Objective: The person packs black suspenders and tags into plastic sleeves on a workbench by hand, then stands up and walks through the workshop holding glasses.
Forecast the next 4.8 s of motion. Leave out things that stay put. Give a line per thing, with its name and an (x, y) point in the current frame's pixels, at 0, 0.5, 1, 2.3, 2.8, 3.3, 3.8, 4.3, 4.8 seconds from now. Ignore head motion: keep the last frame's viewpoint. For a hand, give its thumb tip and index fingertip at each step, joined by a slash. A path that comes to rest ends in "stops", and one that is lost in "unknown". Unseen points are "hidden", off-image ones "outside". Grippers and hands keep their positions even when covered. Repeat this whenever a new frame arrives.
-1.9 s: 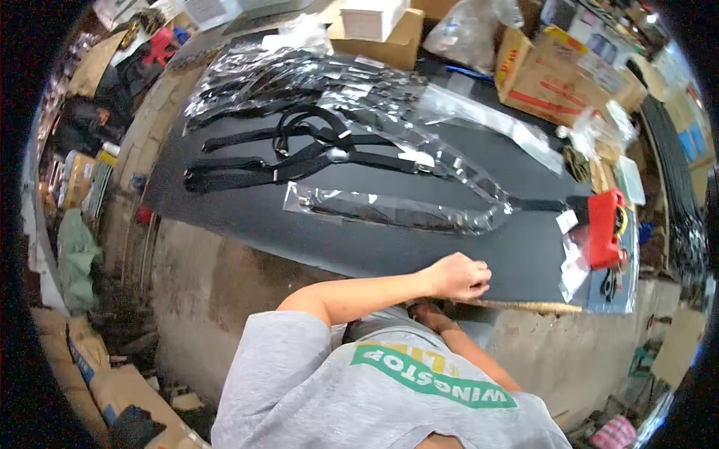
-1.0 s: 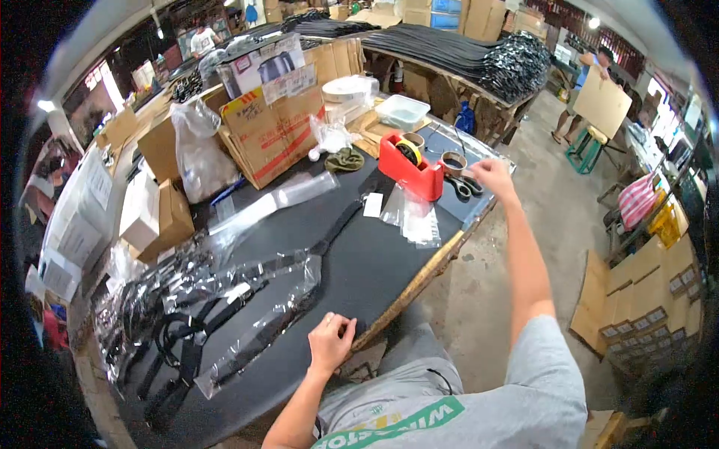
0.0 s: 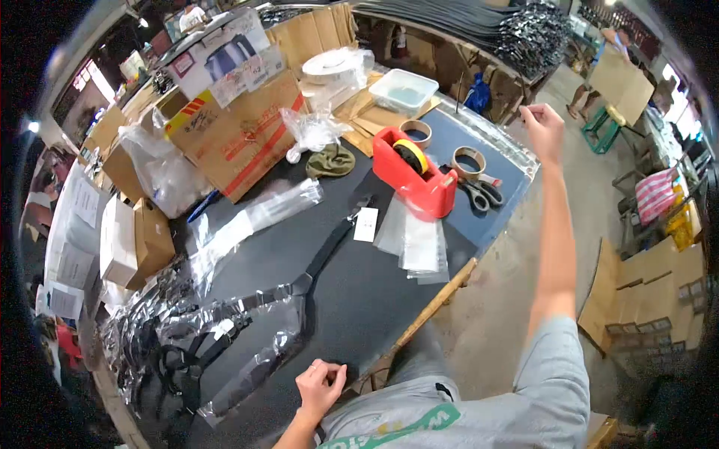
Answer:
black suspenders in clear plastic sleeves: (297, 309) (297, 309) (297, 309) (299, 303) (293, 307) (294, 318) (294, 323) stops
eyeglasses with black arms: (517, 119) outside outside hidden hidden hidden hidden hidden hidden
left hand: (343, 365)/(337, 368) outside unknown
right hand: (518, 111)/(521, 112) outside unknown

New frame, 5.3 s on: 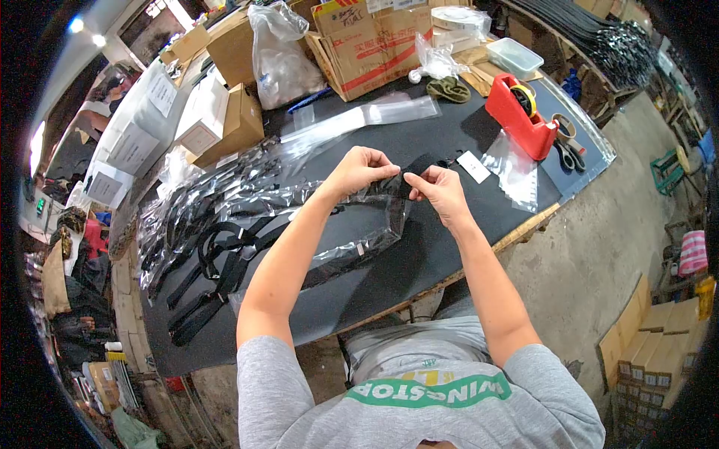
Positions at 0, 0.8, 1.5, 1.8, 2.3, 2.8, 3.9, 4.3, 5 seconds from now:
black suspenders in clear plastic sleeves: (395, 209) (396, 210) (403, 201) (408, 198) (412, 199) stops
left hand: (398, 171)/(390, 176) (400, 170)/(398, 169) (419, 175)/(416, 174) (419, 174)/(416, 175) (422, 174)/(421, 171) (422, 174)/(420, 170) (426, 185)/(416, 178) (423, 176)/(420, 175) (425, 173)/(418, 170)
right hand: (407, 175)/(414, 185) (408, 203)/(412, 204) (418, 188)/(423, 192) (427, 179)/(430, 184) (431, 174)/(433, 179) (430, 173)/(437, 176) stops

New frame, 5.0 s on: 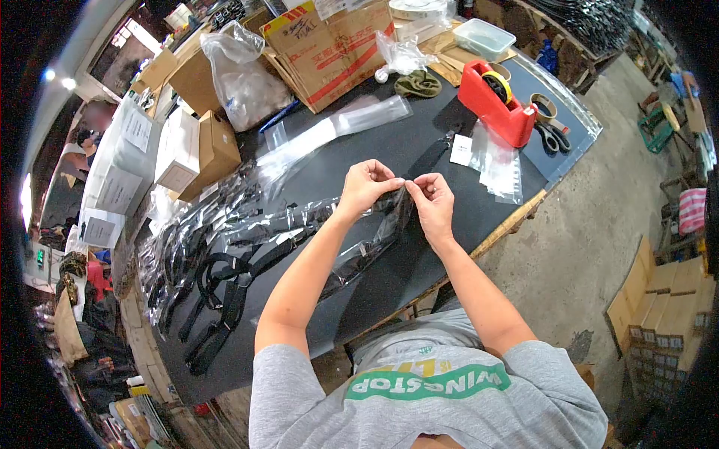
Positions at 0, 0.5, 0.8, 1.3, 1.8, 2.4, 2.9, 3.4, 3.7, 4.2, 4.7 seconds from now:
right hand: (408, 182)/(416, 183) (408, 182)/(415, 183) (409, 183)/(415, 183) (440, 165)/(444, 165) (524, 107)/(527, 111) (539, 107)/(536, 110) (540, 117)/(537, 117) (535, 119)/(531, 121) (529, 130)/(526, 133) (422, 201)/(423, 156) (396, 191)/(400, 156)

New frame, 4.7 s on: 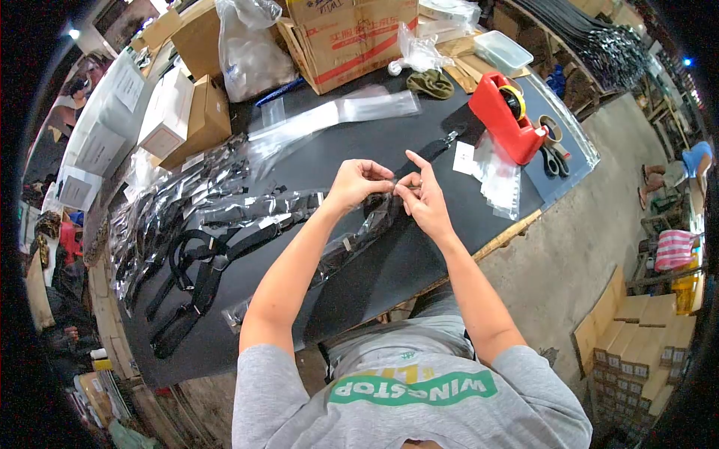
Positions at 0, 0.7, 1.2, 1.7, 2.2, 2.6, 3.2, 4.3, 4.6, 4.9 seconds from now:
left hand: (390, 186)/(388, 177) (390, 187)/(390, 177) (390, 189)/(391, 179) (390, 188)/(390, 179) (393, 186)/(390, 178) (391, 181)/(389, 179) (392, 186)/(384, 167) (389, 174)/(388, 159) stops
right hand: (399, 189)/(409, 154) (399, 185)/(406, 162) (398, 185)/(405, 171) (397, 185)/(406, 172) (396, 183)/(406, 174) (396, 184)/(406, 174) (397, 183)/(407, 176) (398, 183)/(415, 178) (398, 178)/(417, 172) (411, 172)/(413, 172)

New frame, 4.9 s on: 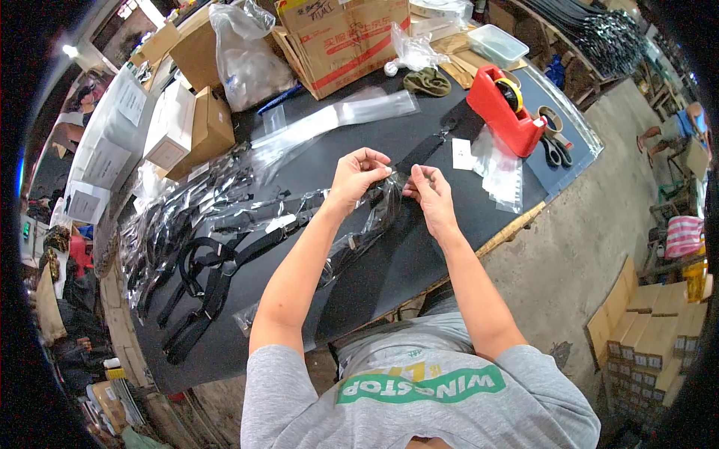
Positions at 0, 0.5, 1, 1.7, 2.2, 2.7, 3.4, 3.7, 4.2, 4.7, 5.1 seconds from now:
black suspenders in clear plastic sleeves: (382, 205) (382, 204) (384, 198) (385, 185) (355, 192) (366, 199) (367, 209) stops
left hand: (388, 171)/(386, 163) (385, 170)/(383, 162) (383, 168)/(379, 158) (383, 179)/(381, 167) (361, 164)/(365, 163) (371, 171)/(373, 169) (377, 180)/(376, 175) (378, 186)/(377, 182) (382, 186)/(381, 182) (377, 185)/(376, 178) (372, 184)/(372, 176)
right hand: (410, 170)/(413, 171) (415, 168)/(407, 176) (412, 151)/(402, 143) (402, 140)/(394, 145) (385, 173)/(380, 159) (400, 179)/(400, 166) (406, 194)/(403, 191) (400, 203)/(400, 198) (399, 177)/(402, 173) (403, 178)/(395, 184) (395, 181)/(393, 184)

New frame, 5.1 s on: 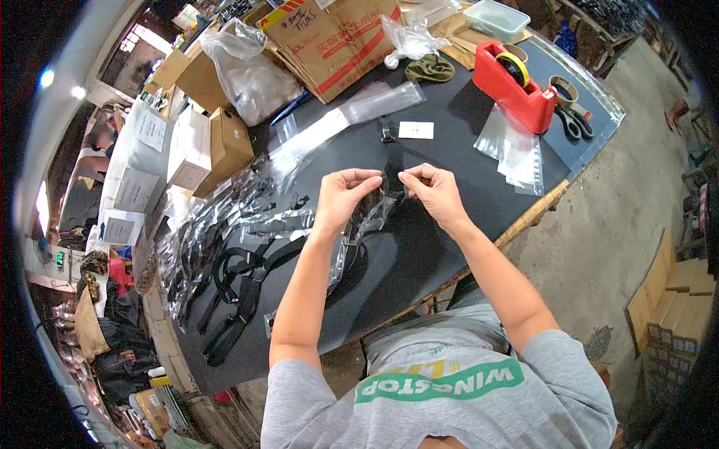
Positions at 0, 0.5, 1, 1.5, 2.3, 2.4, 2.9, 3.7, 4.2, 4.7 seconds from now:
black suspenders in clear plastic sleeves: (379, 207) (381, 212) (381, 216) (380, 222) (383, 224) (382, 224) (380, 223) (383, 226) stops
left hand: (378, 182)/(379, 174) (381, 188)/(378, 180) (387, 190)/(385, 181) (391, 194)/(391, 186) (393, 197)/(391, 190) (393, 197)/(390, 189) (391, 200)/(388, 188) (386, 203)/(387, 196) (386, 203)/(381, 190) (387, 208)/(379, 192)
right hand: (401, 177)/(401, 179) (400, 182)/(401, 182) (413, 198)/(406, 194) (418, 219)/(413, 213) (407, 200)/(406, 198) (404, 199)/(403, 195) (403, 199)/(403, 193) (402, 203)/(401, 198) (399, 202)/(401, 198) (393, 202)/(403, 195)

